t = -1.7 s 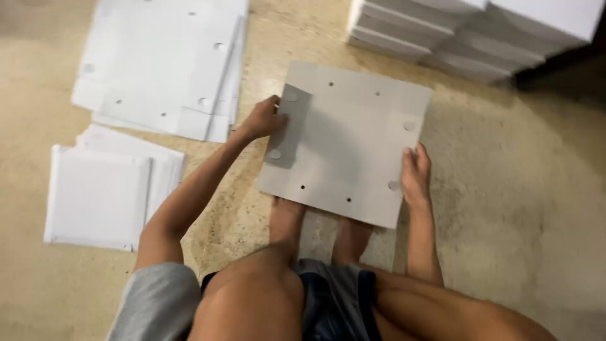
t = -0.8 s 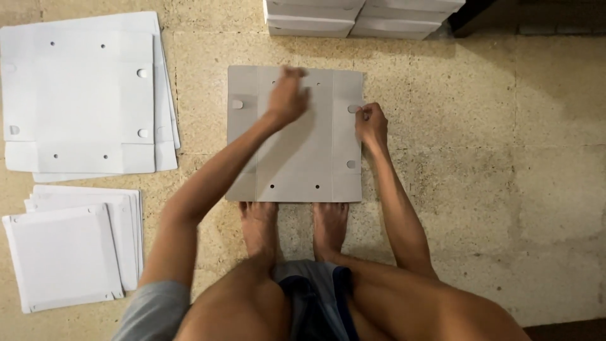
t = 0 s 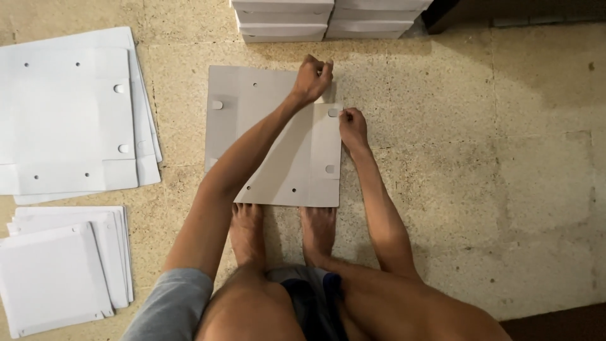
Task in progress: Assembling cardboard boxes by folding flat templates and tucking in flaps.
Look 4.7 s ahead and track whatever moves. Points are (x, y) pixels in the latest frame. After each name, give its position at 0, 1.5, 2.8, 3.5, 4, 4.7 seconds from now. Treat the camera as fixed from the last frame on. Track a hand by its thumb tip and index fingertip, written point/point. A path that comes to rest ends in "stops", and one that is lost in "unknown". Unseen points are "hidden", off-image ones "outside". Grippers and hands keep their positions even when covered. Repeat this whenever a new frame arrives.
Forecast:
large cardboard box template: (276, 136) (265, 143) (263, 138) (261, 133) (257, 126) (254, 115)
left hand: (331, 64)/(326, 84) (310, 113)/(312, 98) (321, 110)/(315, 94) (317, 102)/(307, 92) (317, 98)/(312, 87) (310, 127)/(305, 111)
right hand: (342, 114)/(340, 115) (324, 101)/(318, 115) (322, 94)/(312, 97) (325, 171)/(328, 173) (309, 187)/(316, 186) (311, 141)/(312, 140)

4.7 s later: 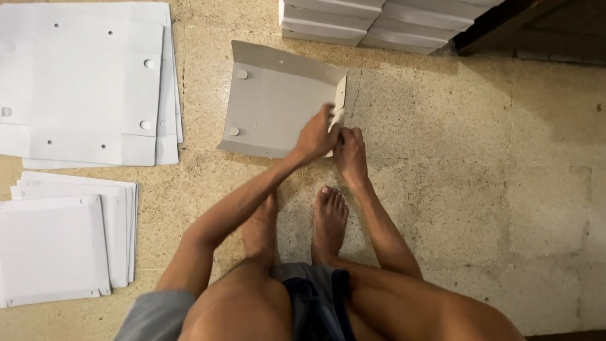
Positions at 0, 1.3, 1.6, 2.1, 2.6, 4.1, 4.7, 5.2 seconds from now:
large cardboard box template: (283, 104) (285, 108) (283, 108) (281, 107) (280, 108) (306, 140) (309, 137) (315, 140)
left hand: (337, 124)/(334, 108) (327, 150)/(327, 147) (329, 153)/(330, 150) (332, 153)/(334, 145) (317, 173)/(314, 170) (262, 98)/(257, 92) (271, 93)/(280, 91) (295, 117)/(289, 119)
right hand: (335, 138)/(336, 137) (337, 147)/(334, 153) (337, 145)/(334, 153) (338, 144)/(332, 153) (344, 145)/(338, 155) (344, 97)/(346, 69) (278, 114)/(283, 96) (328, 100)/(325, 83)

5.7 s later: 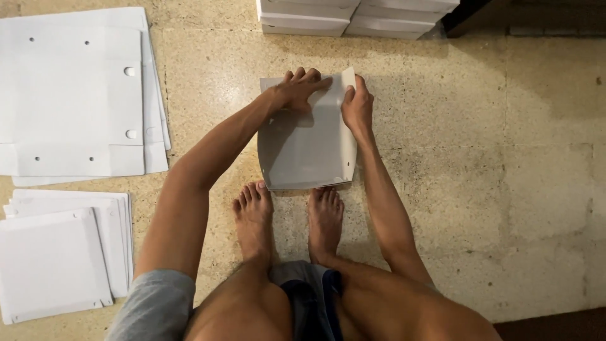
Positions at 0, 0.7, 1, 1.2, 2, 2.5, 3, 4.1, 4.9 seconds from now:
large cardboard box template: (307, 133) (303, 134) (305, 135) (305, 135) (306, 139) (306, 145) (273, 108) (261, 111) (258, 113)
left hand: (303, 108)/(331, 84) (264, 76)/(274, 88) (286, 96)/(279, 102) (286, 93)/(279, 97) (288, 100)/(280, 76) (273, 106)/(277, 106) (297, 53)/(296, 49) (299, 152)/(299, 141) (295, 152)/(296, 150)
right hand: (351, 87)/(350, 75) (339, 90)/(333, 95) (328, 96)/(331, 102) (328, 95)/(332, 100) (326, 98)/(333, 98) (331, 99)/(327, 101) (327, 112)/(328, 109) (300, 143)/(305, 146) (302, 144)/(301, 151)

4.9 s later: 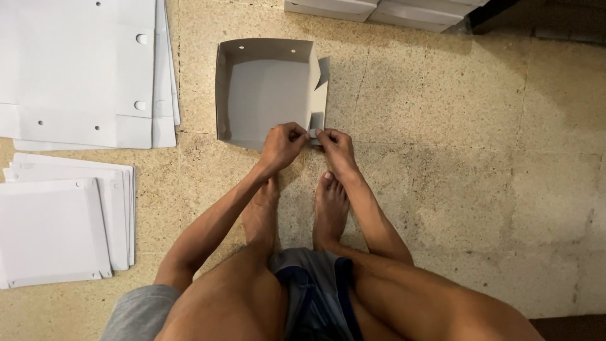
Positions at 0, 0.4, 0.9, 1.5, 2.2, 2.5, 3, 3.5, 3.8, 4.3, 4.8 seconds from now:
large cardboard box template: (270, 95) (269, 95) (265, 95) (272, 110) (266, 116) (265, 115) (264, 116) (281, 118) (286, 120) (293, 113) (293, 115)
left hand: (305, 139)/(305, 137) (308, 138)/(307, 136) (309, 140)/(310, 131) (308, 151)/(310, 145) (310, 93)/(309, 93) (311, 97)/(309, 100) (315, 100)/(318, 99) (317, 111)/(323, 97) (251, 78)/(241, 53) (254, 69)/(263, 68) (250, 76)/(261, 70)
right hand: (312, 131)/(311, 138) (310, 131)/(310, 137) (307, 134)/(307, 138) (312, 141)/(319, 154) (323, 108)/(322, 111) (319, 99)/(318, 109) (323, 100)/(316, 110) (324, 99)/(332, 89) (325, 99)/(338, 79) (330, 81)/(324, 69) (333, 88)/(325, 71)

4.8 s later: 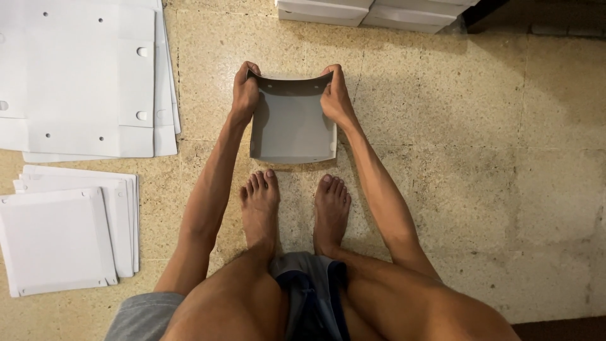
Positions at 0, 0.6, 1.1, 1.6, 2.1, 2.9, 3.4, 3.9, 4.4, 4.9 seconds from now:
large cardboard box template: (293, 119) (293, 120) (293, 121) (293, 117) (299, 110) (296, 94) (297, 95) (288, 90) (246, 87) (246, 87)
left hand: (250, 82)/(260, 76) (249, 83)/(259, 76) (250, 85)/(259, 76) (261, 78)/(255, 61) (279, 135)/(235, 108) (274, 140)/(260, 113) (274, 139)/(263, 112) (261, 136)/(244, 110) (215, 141)/(201, 125) (147, 187)/(135, 175)
right hand: (331, 90)/(323, 75) (333, 91)/(324, 74) (332, 91)/(323, 74) (333, 90)/(328, 69) (344, 106)/(353, 100) (333, 137)/(334, 126) (335, 137)/(337, 125) (319, 140)/(333, 113) (296, 148)/(310, 118) (286, 145)/(297, 118)

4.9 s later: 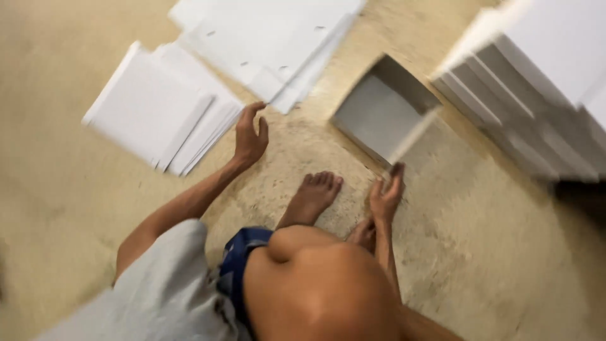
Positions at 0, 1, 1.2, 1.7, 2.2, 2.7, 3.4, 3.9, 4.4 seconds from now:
small cardboard lid template: (148, 106) (148, 106) (148, 106) (148, 106) (148, 106) (156, 97) (145, 92) (95, 72) (369, 112)
left hand: (261, 119)/(265, 104) (220, 97)/(223, 70) (226, 97)/(225, 76) (222, 92)/(222, 78) (221, 90)/(220, 81) (217, 91)/(218, 70) (175, 86)/(170, 69) (93, 38)/(87, 19) (329, 64)/(328, 69)
right hand: (378, 177)/(401, 165) (382, 183)/(405, 167) (381, 184)/(404, 168) (382, 184)/(406, 167) (383, 184)/(406, 167) (382, 184)/(406, 167) (384, 186)/(406, 169) (385, 186)/(408, 169) (447, 194)/(447, 180)

